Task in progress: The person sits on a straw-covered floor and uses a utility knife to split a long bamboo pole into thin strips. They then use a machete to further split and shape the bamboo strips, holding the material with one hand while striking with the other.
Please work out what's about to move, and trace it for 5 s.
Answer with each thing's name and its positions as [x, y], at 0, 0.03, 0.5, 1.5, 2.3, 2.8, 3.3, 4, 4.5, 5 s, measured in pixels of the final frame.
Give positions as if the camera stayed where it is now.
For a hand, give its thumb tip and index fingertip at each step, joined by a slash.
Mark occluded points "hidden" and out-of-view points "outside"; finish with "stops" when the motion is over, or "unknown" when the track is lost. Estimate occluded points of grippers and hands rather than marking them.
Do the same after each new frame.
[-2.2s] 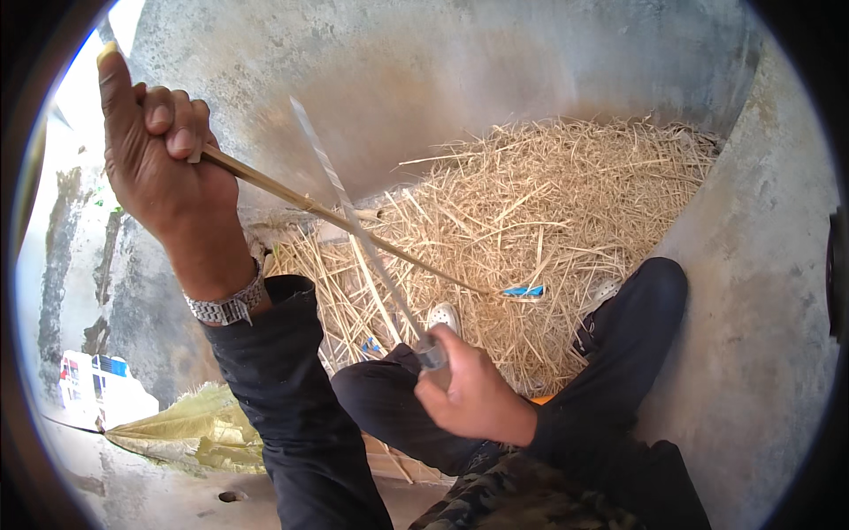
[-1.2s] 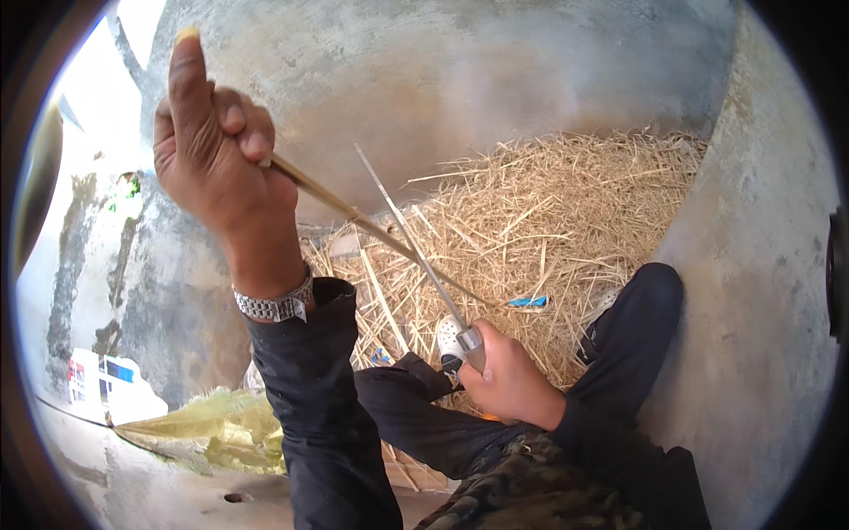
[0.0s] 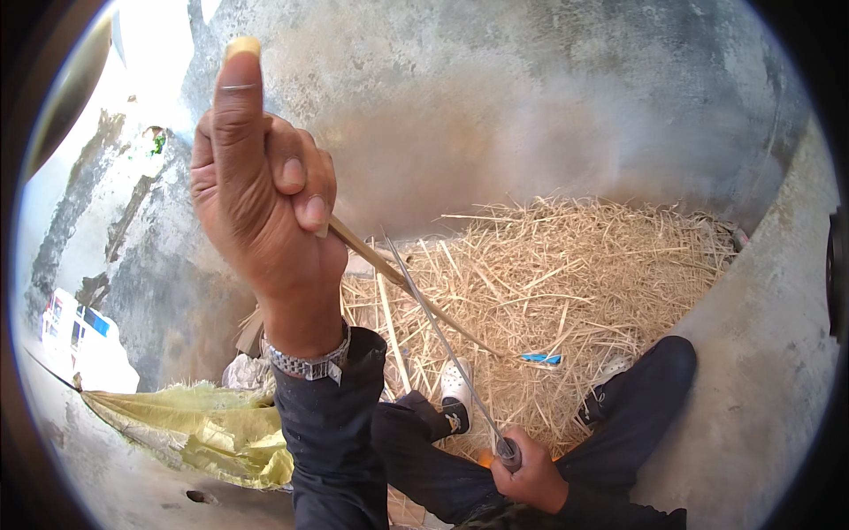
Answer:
long bamboo strip: [391, 274] [400, 279] [535, 263] [478, 200] [502, 322] [480, 278] [491, 216] [504, 223] [542, 219] [531, 231]
long steel machete: [444, 342] [450, 345] [465, 241] [432, 242] [460, 251] [453, 271] [451, 259] [459, 249] [497, 229] [497, 265]
left hand: [261, 116]/[242, 53] [265, 105]/[252, 55] outside/[431, 43] [386, 50]/outside outside/[396, 97] outside/[360, 76] [351, 6]/[388, 4] outside outside/[477, 26] outside/[461, 25]
right hand: [494, 460]/[500, 443] [497, 463]/[503, 447] [491, 420]/[500, 389] [483, 407]/[489, 388] [485, 402]/[493, 370] [486, 423]/[490, 401] [489, 410]/[490, 385] [513, 407]/[520, 382] [534, 393]/[539, 365] [537, 393]/[538, 371]

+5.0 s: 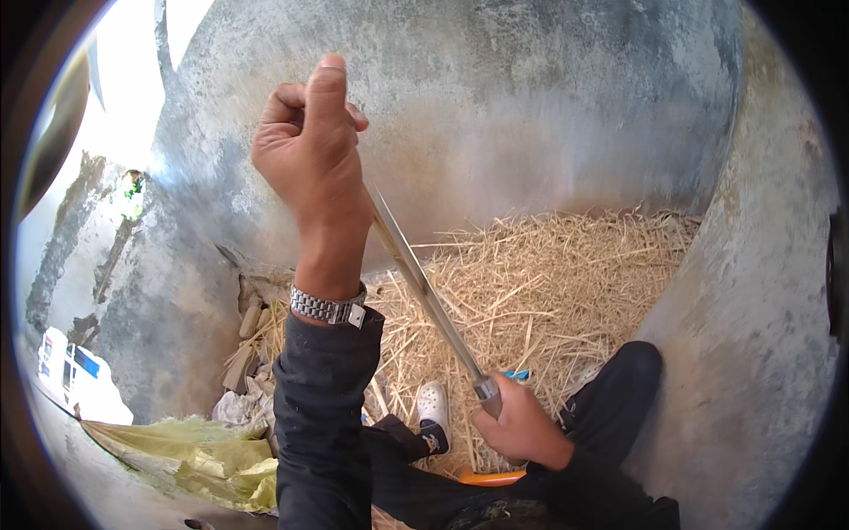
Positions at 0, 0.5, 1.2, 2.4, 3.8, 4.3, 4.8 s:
long bamboo strip: [403, 266] [336, 270] [317, 283] hidden [341, 269] [339, 274] [337, 281]
long steel machete: [427, 291] [368, 286] [368, 326] [340, 314] [411, 313] [431, 338] [412, 322]
left hand: [330, 59]/[325, 102] [230, 110]/[242, 152] [184, 169]/[193, 217] unknown
right hand: [477, 406]/[478, 386] [434, 413]/[437, 395] [418, 426]/[419, 409] [398, 415]/[405, 398] [425, 403]/[431, 389] [449, 417]/[456, 408] [431, 419]/[436, 406]

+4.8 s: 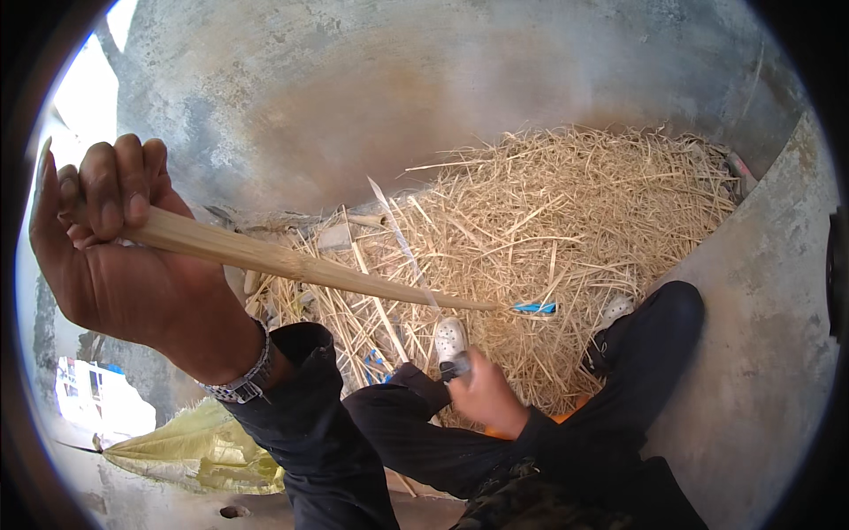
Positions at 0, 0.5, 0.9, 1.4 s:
long bamboo strip: [292, 265] [309, 259] [291, 262] [272, 278]
long steel machete: [417, 272] [405, 275] [362, 280] [363, 297]
left hand: [47, 200]/[71, 251] [57, 165]/[74, 202] [62, 176]/[91, 162] [94, 198]/[97, 187]
right hand: [451, 386]/[455, 368] [446, 389]/[450, 371] [436, 391]/[438, 372] [435, 380]/[437, 366]

